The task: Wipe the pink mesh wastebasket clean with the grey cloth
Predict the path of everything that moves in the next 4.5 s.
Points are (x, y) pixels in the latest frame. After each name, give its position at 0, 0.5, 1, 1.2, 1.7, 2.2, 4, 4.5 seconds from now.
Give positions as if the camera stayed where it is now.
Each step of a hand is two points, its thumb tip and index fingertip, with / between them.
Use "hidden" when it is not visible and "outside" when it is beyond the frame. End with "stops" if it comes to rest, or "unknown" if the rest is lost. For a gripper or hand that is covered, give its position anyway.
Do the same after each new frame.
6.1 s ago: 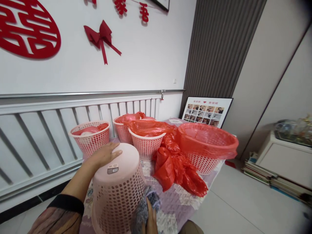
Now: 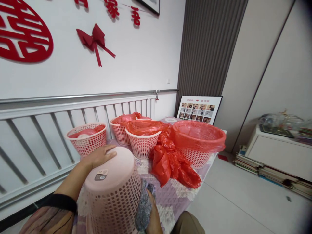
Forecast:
pink mesh wastebasket without liner: (115, 193) (112, 193) (114, 193) (114, 193) (113, 193) (114, 194) (104, 201) (107, 203)
grey cloth: hidden (129, 183) (143, 207) (140, 199) (135, 198) hidden (121, 177) (136, 210)
left hand: (117, 153)/(116, 146) (117, 153)/(117, 146) (117, 153)/(116, 146) (117, 153)/(116, 146) (117, 152)/(116, 146) (116, 149)/(113, 141) (103, 187)/(111, 172) (109, 186)/(111, 173)

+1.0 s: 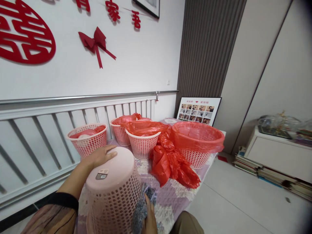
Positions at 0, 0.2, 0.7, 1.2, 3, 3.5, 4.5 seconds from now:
pink mesh wastebasket without liner: (115, 193) (114, 193) (113, 193) (115, 194) (105, 200) stops
grey cloth: (143, 207) (139, 199) (134, 199) hidden (121, 177) (136, 210) (136, 202)
left hand: (117, 153)/(116, 146) (117, 153)/(116, 147) (117, 153)/(116, 146) (116, 150)/(113, 142) (103, 186)/(111, 172) (110, 186)/(112, 173) (108, 186)/(112, 174)
right hand: (141, 216)/(144, 195) (138, 211)/(139, 188) (131, 223)/(130, 196) unknown

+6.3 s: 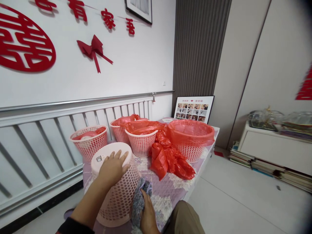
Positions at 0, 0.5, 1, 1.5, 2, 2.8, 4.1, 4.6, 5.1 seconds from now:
grey cloth: (139, 200) (126, 165) (139, 198) (131, 159) hidden hidden (121, 196) (119, 211) (139, 206)
left hand: (127, 164)/(127, 152) (123, 167)/(130, 158) stops
right hand: (143, 216)/(141, 191) (127, 173)/(127, 155) (140, 213)/(139, 189) (131, 163)/(131, 150) unknown

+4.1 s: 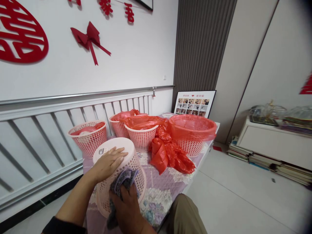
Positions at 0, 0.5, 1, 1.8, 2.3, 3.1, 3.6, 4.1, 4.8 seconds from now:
grey cloth: (122, 190) (120, 203) (140, 199) (143, 182) (140, 197) (139, 193) (134, 175) (139, 188) (139, 197)
left hand: (123, 157)/(127, 154) (124, 159)/(127, 154) (123, 163)/(128, 153) (123, 164)/(129, 154) (118, 160)/(123, 156) (120, 142)/(116, 137) (122, 145)/(118, 138) stops
right hand: (112, 200)/(108, 189) (110, 222)/(108, 213) (145, 212)/(137, 201) (143, 187)/(144, 170) (140, 205)/(141, 186) (142, 200)/(141, 180) (133, 187)/(136, 165) (139, 194)/(140, 174) (140, 216)/(137, 190)

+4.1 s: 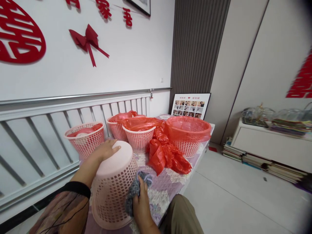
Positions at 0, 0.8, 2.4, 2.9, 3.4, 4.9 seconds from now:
grey cloth: (136, 190) (137, 199) (140, 194) (129, 160) hidden (137, 188)
right hand: (137, 195)/(137, 175) (138, 218)/(135, 192) (142, 204)/(141, 182) (129, 167)/(128, 151) unknown

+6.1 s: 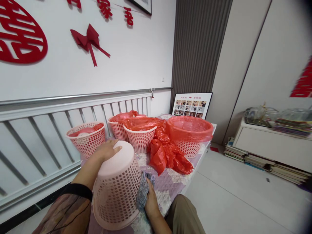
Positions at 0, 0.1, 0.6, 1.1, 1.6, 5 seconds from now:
pink mesh wastebasket without liner: (117, 185) (117, 184) (118, 184) (117, 185) (118, 184) (119, 176)
grey cloth: (144, 189) (142, 183) (136, 159) (144, 182) (130, 150) (124, 145)

